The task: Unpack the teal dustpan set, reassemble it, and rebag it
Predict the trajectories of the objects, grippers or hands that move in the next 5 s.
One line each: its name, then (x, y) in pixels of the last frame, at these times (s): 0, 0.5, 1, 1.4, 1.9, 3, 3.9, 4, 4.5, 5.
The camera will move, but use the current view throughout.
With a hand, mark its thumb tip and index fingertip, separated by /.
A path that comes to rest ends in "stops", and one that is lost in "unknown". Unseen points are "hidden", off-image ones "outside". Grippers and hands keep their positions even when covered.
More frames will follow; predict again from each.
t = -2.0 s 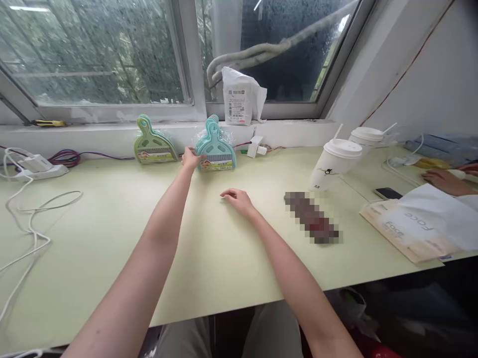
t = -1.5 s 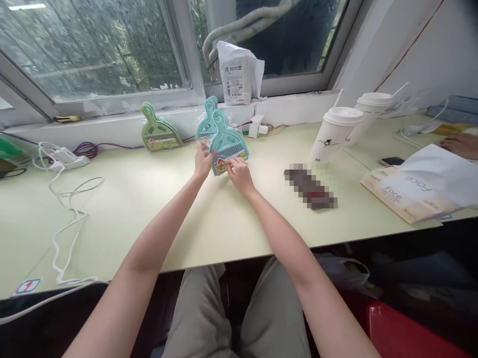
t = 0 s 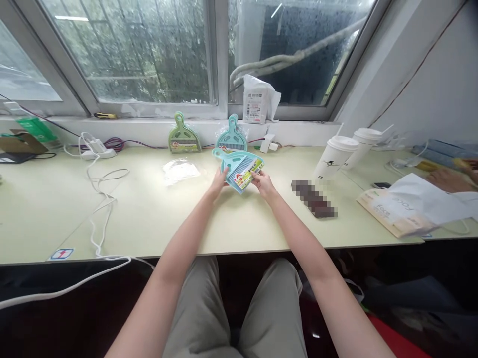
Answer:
teal dustpan: (240, 167) (236, 176) (244, 174) (219, 172) (223, 181) (253, 192) (238, 172) (229, 168) (215, 168) (226, 173)
teal hand brush: (240, 168) (236, 177) (242, 177) (248, 183) (265, 192) (254, 191) (237, 174) (230, 169) (216, 169) (227, 174)
colorful paper label: (249, 174) (279, 166) (288, 178) (288, 178) (288, 178) (288, 178) (288, 178) (288, 178) (239, 194) (249, 173)
left hand: (223, 163)/(223, 165) (222, 167)/(226, 171) (239, 171)/(238, 161) (205, 168)/(207, 166) (207, 173)/(205, 176) (229, 184)/(234, 187) (229, 174)/(226, 171) (221, 170)/(219, 167) (210, 168)/(208, 164) (222, 172)/(218, 168)
right hand: (251, 172)/(252, 169) (275, 160)/(259, 172) (241, 170)/(244, 167) (246, 169)/(248, 173) (261, 184)/(268, 180) (243, 186)/(243, 185) (267, 171)/(272, 167) (265, 178)/(265, 173) (240, 189)/(237, 184) (248, 172)/(249, 168)

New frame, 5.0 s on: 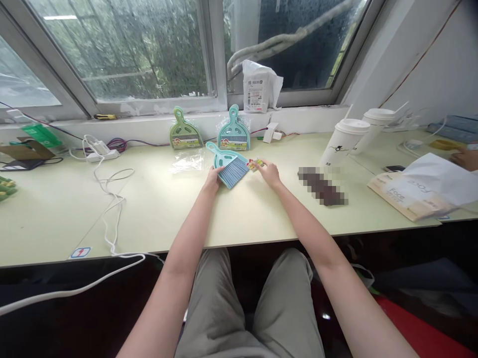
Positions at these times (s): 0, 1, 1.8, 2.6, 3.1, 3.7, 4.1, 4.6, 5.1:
teal dustpan: (230, 167) (237, 165) (238, 165) (243, 167) (243, 164) (245, 160) (245, 160) (246, 159) (242, 159)
teal hand brush: (231, 168) (237, 166) (238, 167) (243, 167) (243, 164) (245, 160) (245, 160) (246, 159) (242, 159)
colorful paper label: (255, 165) (244, 172) (259, 164) (248, 175) (247, 171) (251, 166) (252, 165) (251, 165) (247, 163)
left hand: (226, 167)/(222, 162) (235, 163)/(235, 161) (234, 166)/(231, 161) (242, 168)/(240, 165) (240, 171)/(236, 163) (237, 171)/(236, 164) (240, 177)/(239, 165) (237, 166)/(239, 164) (239, 172)/(235, 163)
right hand: (252, 164)/(253, 161) (246, 165)/(251, 151) (270, 159)/(273, 158) (257, 167)/(259, 166) (258, 160)/(264, 156) (251, 165)/(256, 162) stops

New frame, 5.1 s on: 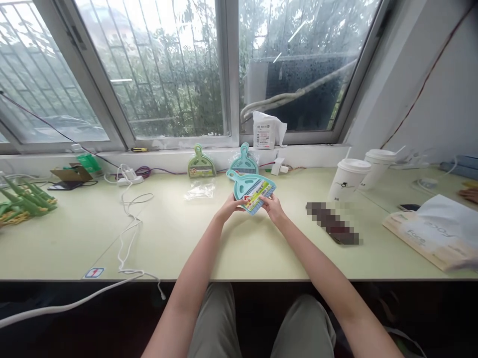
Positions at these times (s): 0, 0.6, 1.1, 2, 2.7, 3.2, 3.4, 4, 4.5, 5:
teal dustpan: (252, 190) (249, 194) (251, 201) (249, 194) (257, 186) (256, 183) (256, 185) (259, 184) (256, 182) (254, 185)
teal hand brush: (252, 190) (249, 194) (251, 201) (249, 194) (257, 186) (256, 183) (256, 185) (259, 184) (256, 183) (254, 185)
clear plastic bag: (200, 190) (200, 190) (209, 194) (223, 178) (242, 174) (243, 172) (242, 173) (253, 180) stops
left hand: (249, 202)/(245, 193) (217, 198)/(218, 198) (216, 203)/(223, 201) (222, 184)/(220, 183) (243, 190)/(242, 189) (242, 189)/(245, 188) (241, 188)/(244, 186) (258, 196)/(254, 189) (256, 195)/(230, 182) (253, 195)/(232, 185)
right hand: (258, 196)/(262, 192) (257, 198)/(260, 194) (258, 203)/(260, 199) (256, 198)/(259, 194) (262, 192)/(274, 185) (262, 190)/(267, 187) (261, 191)/(267, 186) (264, 192)/(270, 188) (262, 195)/(267, 191) (260, 196)/(267, 192)

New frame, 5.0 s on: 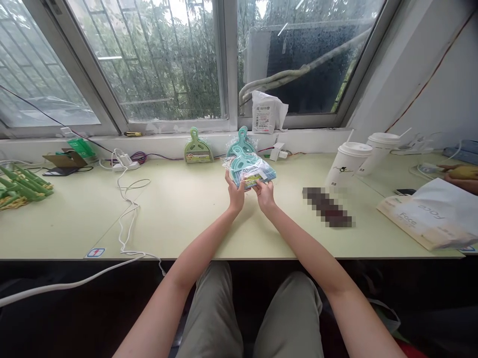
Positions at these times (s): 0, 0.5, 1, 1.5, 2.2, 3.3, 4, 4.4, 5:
teal dustpan: (251, 169) (254, 169) (248, 165) (255, 167) (256, 166) (245, 166) (245, 179) (249, 179) (252, 169)
teal hand brush: (251, 169) (254, 170) (248, 166) (255, 168) (256, 167) (245, 168) (245, 179) (249, 179) (252, 170)
clear plastic bag: (247, 164) (251, 165) (245, 161) (253, 164) (254, 163) (244, 165) (245, 176) (249, 177) (252, 167)
left hand: (249, 179)/(229, 169) (248, 179)/(233, 168) (244, 176)/(228, 167) (254, 181)/(233, 168) (251, 181)/(245, 173) (241, 179)/(238, 173) (241, 188)/(242, 185) (241, 181)/(230, 174) (236, 179)/(236, 173)
right hand: (257, 180)/(264, 176) (266, 177)/(266, 176) (255, 177)/(259, 172) (259, 176)/(265, 171) (259, 176)/(268, 165) (266, 175)/(264, 175) (261, 179)/(262, 181) (262, 184)/(264, 178) (261, 180)/(270, 175)

